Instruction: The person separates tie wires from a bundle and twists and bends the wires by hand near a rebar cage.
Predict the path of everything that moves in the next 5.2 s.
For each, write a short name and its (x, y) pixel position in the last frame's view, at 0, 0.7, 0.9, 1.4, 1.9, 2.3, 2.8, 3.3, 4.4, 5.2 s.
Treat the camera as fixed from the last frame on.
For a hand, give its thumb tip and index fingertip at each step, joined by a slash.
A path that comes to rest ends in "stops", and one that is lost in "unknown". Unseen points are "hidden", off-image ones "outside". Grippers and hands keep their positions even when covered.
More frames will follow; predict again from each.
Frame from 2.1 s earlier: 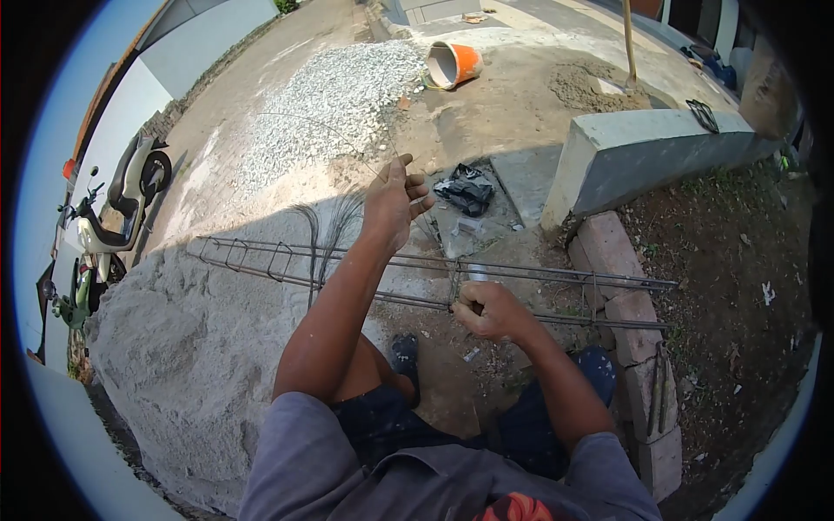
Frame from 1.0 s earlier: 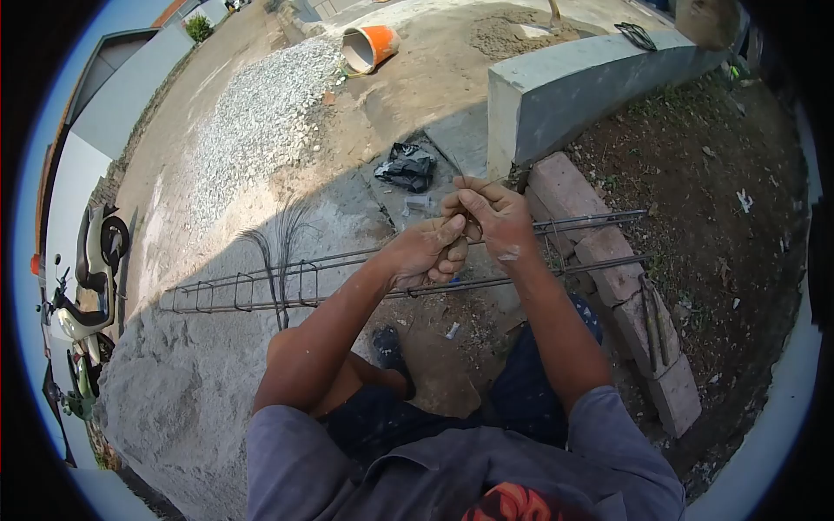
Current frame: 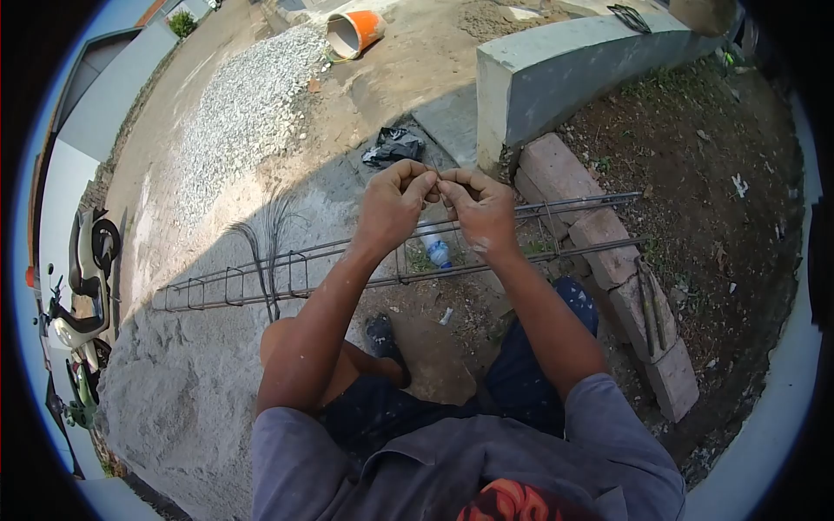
thin tie wire strand: (437, 180) (386, 176) (358, 173) (348, 174) (318, 175) (314, 178) (302, 197) (312, 189) (359, 222) (358, 222)
left hand: (431, 174)/(434, 180) (331, 118)/(340, 115) (242, 131)/(248, 127) (197, 151)/(202, 148) (172, 152)/(176, 148) (185, 139)/(190, 137) (177, 142)/(184, 138) (202, 135)/(221, 123) (335, 192)/(349, 180) (326, 185)/(339, 172)
right hand: (443, 183)/(440, 180) (444, 216)/(438, 205) (465, 221)/(456, 214) (498, 207)/(493, 219) (455, 225)/(456, 231) (453, 229)/(458, 242) (444, 258)/(442, 256) (436, 277)/(437, 268) (408, 280)/(405, 269) (432, 277)/(418, 272)

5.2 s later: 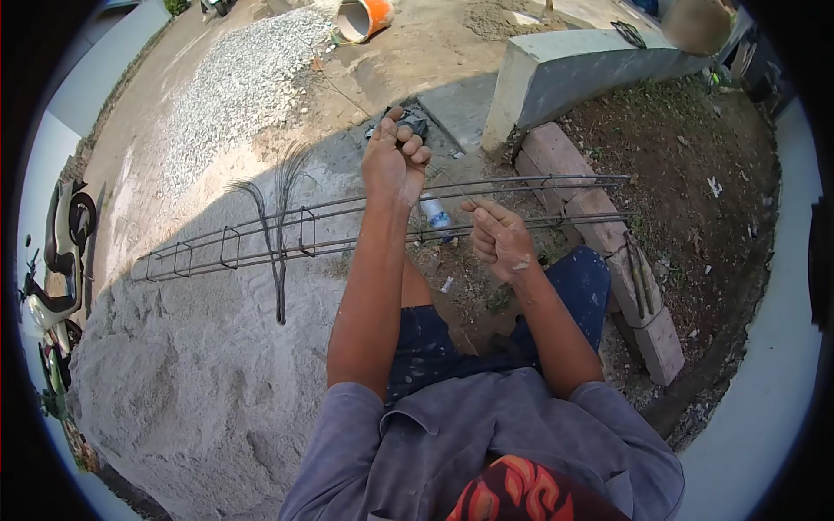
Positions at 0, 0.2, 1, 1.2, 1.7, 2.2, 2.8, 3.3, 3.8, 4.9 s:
thin tie wire strand: (414, 156) (413, 152) (439, 204) (467, 182) (440, 224) (389, 226) (388, 213) (382, 216) (381, 204) (428, 213)
left hand: (387, 121)/(400, 112) (383, 115)/(397, 106) (390, 150)/(402, 140) (404, 155)/(416, 149) (392, 158)/(405, 157) (312, 149)/(326, 139) (287, 150)/(300, 137) (264, 157)/(272, 143) (287, 146)/(300, 134) (333, 126)/(348, 120)
right hand: (479, 211)/(463, 209) (476, 208)/(466, 210) (502, 249)/(484, 255) (540, 210)/(529, 205) (511, 272)/(497, 275) (470, 303)/(466, 308) (506, 280)/(500, 267) (512, 270)/(504, 267) (497, 256)/(491, 249) (499, 282)/(497, 277)

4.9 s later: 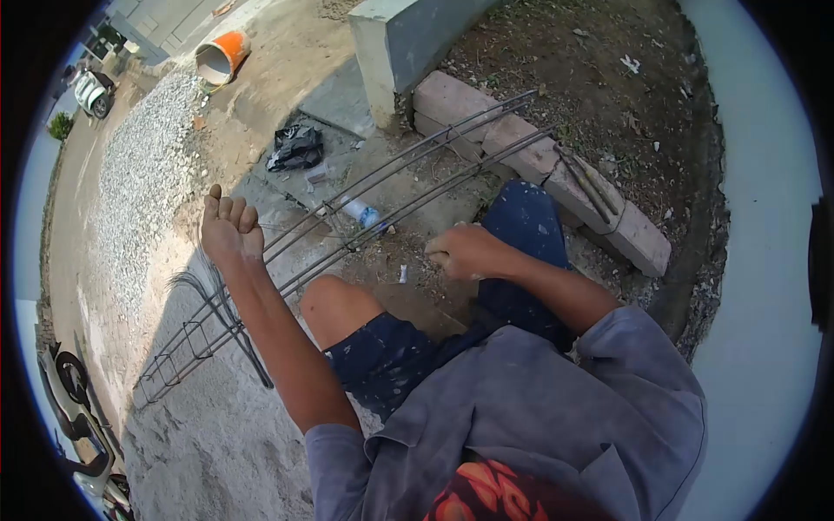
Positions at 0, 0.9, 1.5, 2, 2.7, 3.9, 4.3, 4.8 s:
bundle of tie wires: (229, 320) (225, 310) (209, 314) (219, 273) (231, 240) (183, 314) (213, 320) (225, 321)
thin tie wire strand: hidden hidden hidden hidden (324, 289) (302, 293) (348, 179) (316, 93)
left hand: (207, 197)/(218, 183) (192, 288)/(195, 280) (207, 321)/(213, 325) (182, 285)/(193, 251) (211, 255)/(230, 225) (163, 322)/(171, 304) (221, 318)/(216, 322) (246, 329)/(227, 324)
right hand: (437, 262)/(434, 257) (622, 157)/(625, 153) (581, 135)/(581, 124) (324, 315)/(304, 293) (334, 287)/(334, 287) (447, 247)/(469, 250) (545, 156)/(548, 179) (489, 165)/(498, 189)

